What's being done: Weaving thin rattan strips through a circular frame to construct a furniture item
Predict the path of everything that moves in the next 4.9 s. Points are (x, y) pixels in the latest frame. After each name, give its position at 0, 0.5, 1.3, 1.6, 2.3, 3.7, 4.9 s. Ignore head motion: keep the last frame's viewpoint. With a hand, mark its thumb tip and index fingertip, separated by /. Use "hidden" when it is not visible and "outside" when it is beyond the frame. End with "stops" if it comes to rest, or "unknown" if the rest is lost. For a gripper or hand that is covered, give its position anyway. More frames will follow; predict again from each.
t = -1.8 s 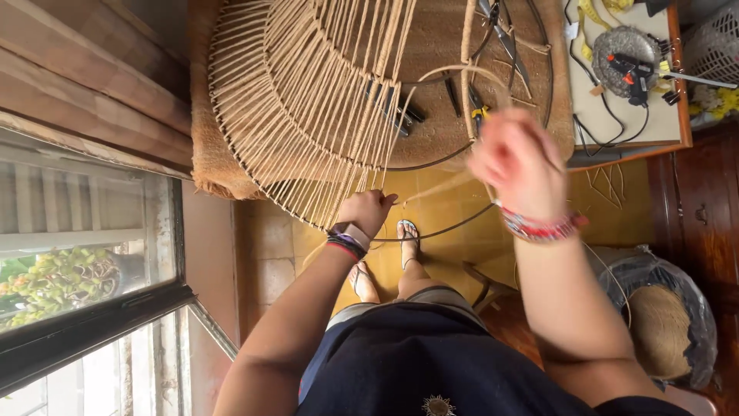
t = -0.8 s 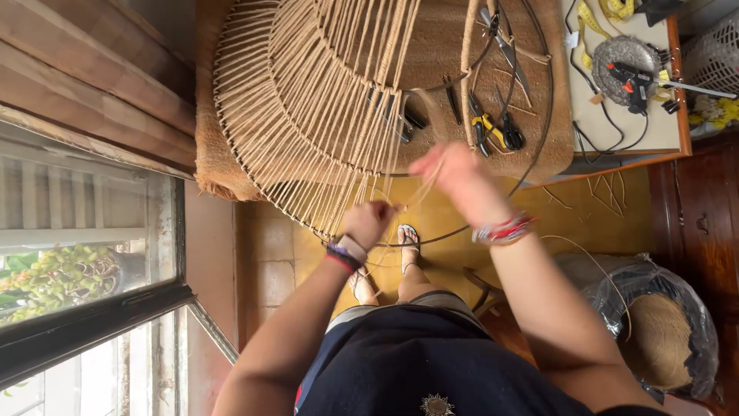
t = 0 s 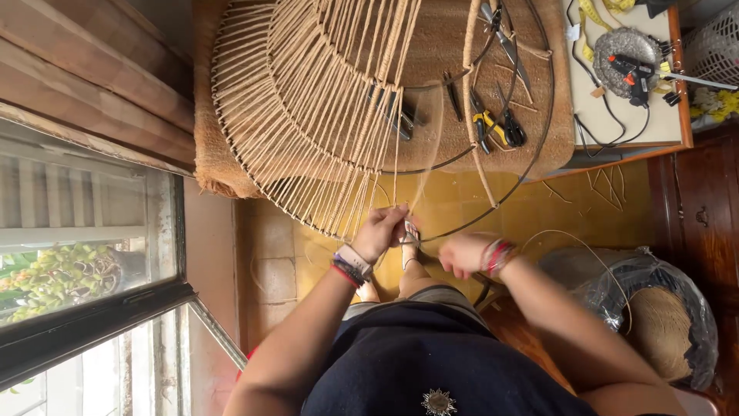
long thin tan rattan strand: (418, 194) (404, 216) (434, 230) (439, 226) (416, 189) (408, 206) (431, 228)
left hand: (405, 206)/(414, 219) (399, 205)/(414, 218) (385, 176)/(392, 178) (387, 181)/(402, 182) (369, 203)/(393, 191) (398, 235)/(391, 254) (397, 238)/(390, 255)
right hand: (440, 249)/(441, 260) (441, 242)/(435, 249) (428, 154)/(411, 159) (443, 177)/(433, 175) (400, 191)/(399, 199) (409, 208)/(403, 210) (439, 153)/(427, 165)

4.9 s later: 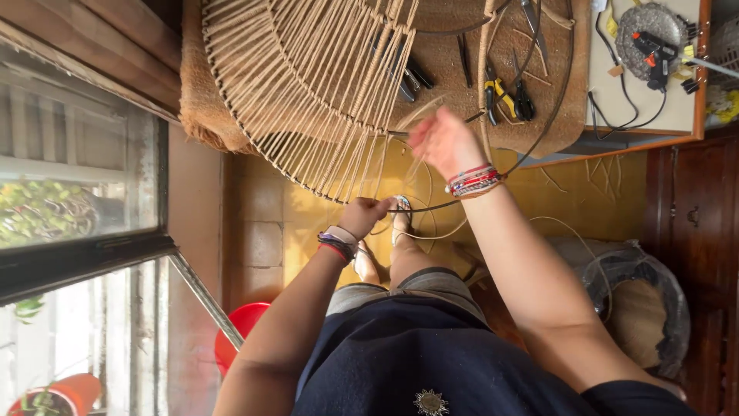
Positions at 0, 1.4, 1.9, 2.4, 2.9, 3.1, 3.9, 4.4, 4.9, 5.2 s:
long thin tan rattan strand: (430, 191) (423, 219) (402, 216) (409, 242) (418, 226) (399, 232) (400, 223) (393, 217) (426, 200) (403, 221)
left hand: (392, 200)/(383, 218) (376, 210)/(368, 212) (380, 200)/(377, 205) (384, 207)/(384, 213) (387, 207)/(384, 213) (397, 206)/(397, 214) (364, 216)/(366, 212) (366, 218)/(369, 215) (369, 176)/(369, 178) (360, 226)/(373, 220)
right hand: (448, 108)/(433, 121) (444, 155)/(428, 162) (396, 232)/(390, 242) (434, 215)/(432, 227) (446, 203)/(441, 215) (408, 225)/(403, 217) (403, 204)/(407, 180) (388, 204)/(385, 196) (370, 198)/(369, 199) (390, 228)/(386, 233)

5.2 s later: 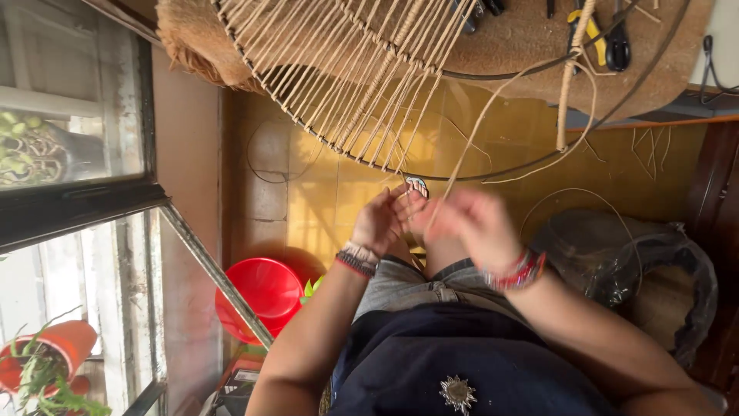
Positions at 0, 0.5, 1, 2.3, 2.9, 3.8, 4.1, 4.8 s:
long thin tan rattan strand: (448, 188) (427, 216) (418, 195) (475, 187) (421, 127) (459, 148) (479, 177) (458, 177)
left hand: (388, 188)/(403, 181) (396, 205)/(402, 241) (406, 224)/(413, 242) (391, 185)/(395, 203) (409, 181)/(407, 189) (440, 166)/(428, 191) (422, 186)/(418, 200) (440, 194)/(442, 194)
right hand: (439, 199)/(431, 206) (431, 238)/(419, 246) (430, 274)/(429, 277) (517, 196)/(509, 176) (447, 47)/(444, 60) (498, 47)/(475, 56) (540, 75)/(501, 84) (473, 198)/(463, 216)

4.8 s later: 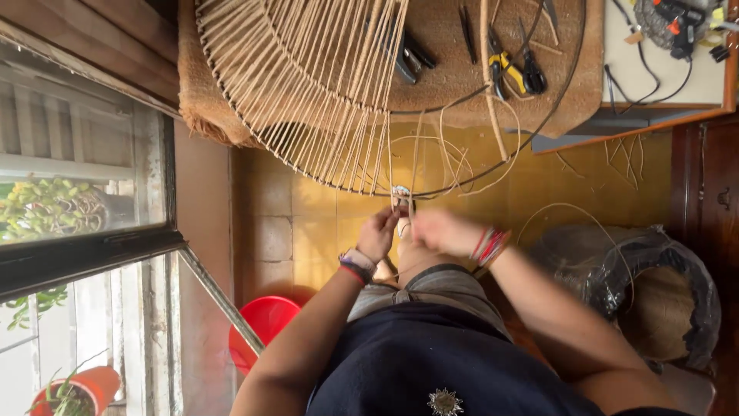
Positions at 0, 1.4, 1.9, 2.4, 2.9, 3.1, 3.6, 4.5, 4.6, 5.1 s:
long thin tan rattan strand: (411, 196) (407, 232) (420, 159) (438, 202) (427, 141) (432, 136) (455, 113) (424, 105) (427, 110) (466, 115)
left hand: (402, 212)/(405, 212) (381, 199)/(386, 204) (386, 192)/(384, 189) (385, 203)/(393, 202) (389, 189)/(389, 191) (392, 181)/(389, 180) (397, 114)/(387, 105) (403, 118)/(396, 127) (404, 132)/(396, 139) (407, 138)/(401, 146)
right hand: (420, 210)/(414, 225) (412, 187)/(407, 173) (388, 167)/(390, 168) (489, 142)/(484, 146) (389, 180)/(393, 185) (390, 161)/(389, 167) (399, 86)/(395, 100) (419, 107)/(410, 127) (434, 125)/(424, 146) outside

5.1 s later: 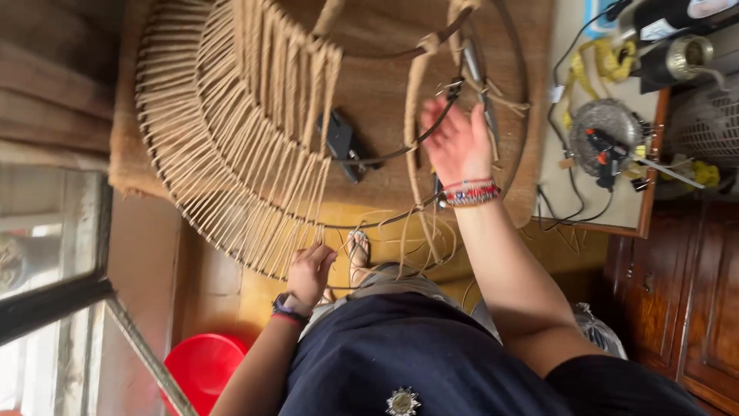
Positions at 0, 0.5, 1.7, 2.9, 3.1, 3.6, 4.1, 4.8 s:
long thin tan rattan strand: (398, 237) (400, 234) (368, 273) (446, 280) (463, 268) (415, 312) (385, 298) (402, 260)
black binder clip: (453, 89) (435, 123) (325, 226) stops
left hand: (338, 254)/(332, 260) (338, 252)/(333, 258) (329, 256)/(327, 263) (381, 257)/(379, 258) (402, 279)/(390, 261) (368, 298)/(372, 298) (378, 299)/(381, 300) (334, 273)/(337, 270)
right hand: (477, 105)/(443, 102) (448, 126)/(442, 116) (326, 225)/(326, 213) (464, 316)/(454, 313) (479, 306)/(470, 304) (446, 297)/(448, 283) (395, 255)/(386, 243) (425, 273)/(422, 275)

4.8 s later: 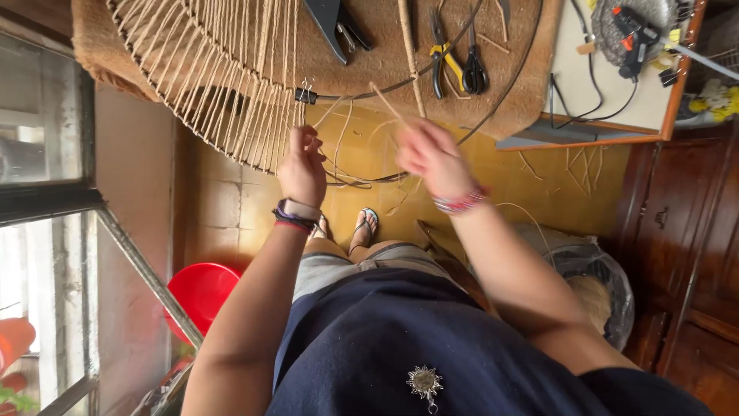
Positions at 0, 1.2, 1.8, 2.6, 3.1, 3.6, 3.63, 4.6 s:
long thin tan rattan strand: (387, 116) (403, 255) (414, 279) (415, 222) (432, 256) (400, 269) (405, 278) (387, 271)
left hand: (312, 136)/(316, 132) (329, 273)/(334, 265) (345, 255)/(343, 254) (413, 176)/(407, 168) (348, 253)/(353, 249) (336, 274)/(334, 270) (322, 270)/(320, 266) (300, 277)/(307, 273)
right hand: (412, 129)/(407, 126) (472, 217)/(456, 208) (499, 259)/(472, 251) (440, 211)/(438, 208) (526, 197)/(496, 190) (468, 268)/(458, 260) (482, 276)/(461, 268) (424, 247)/(395, 228)

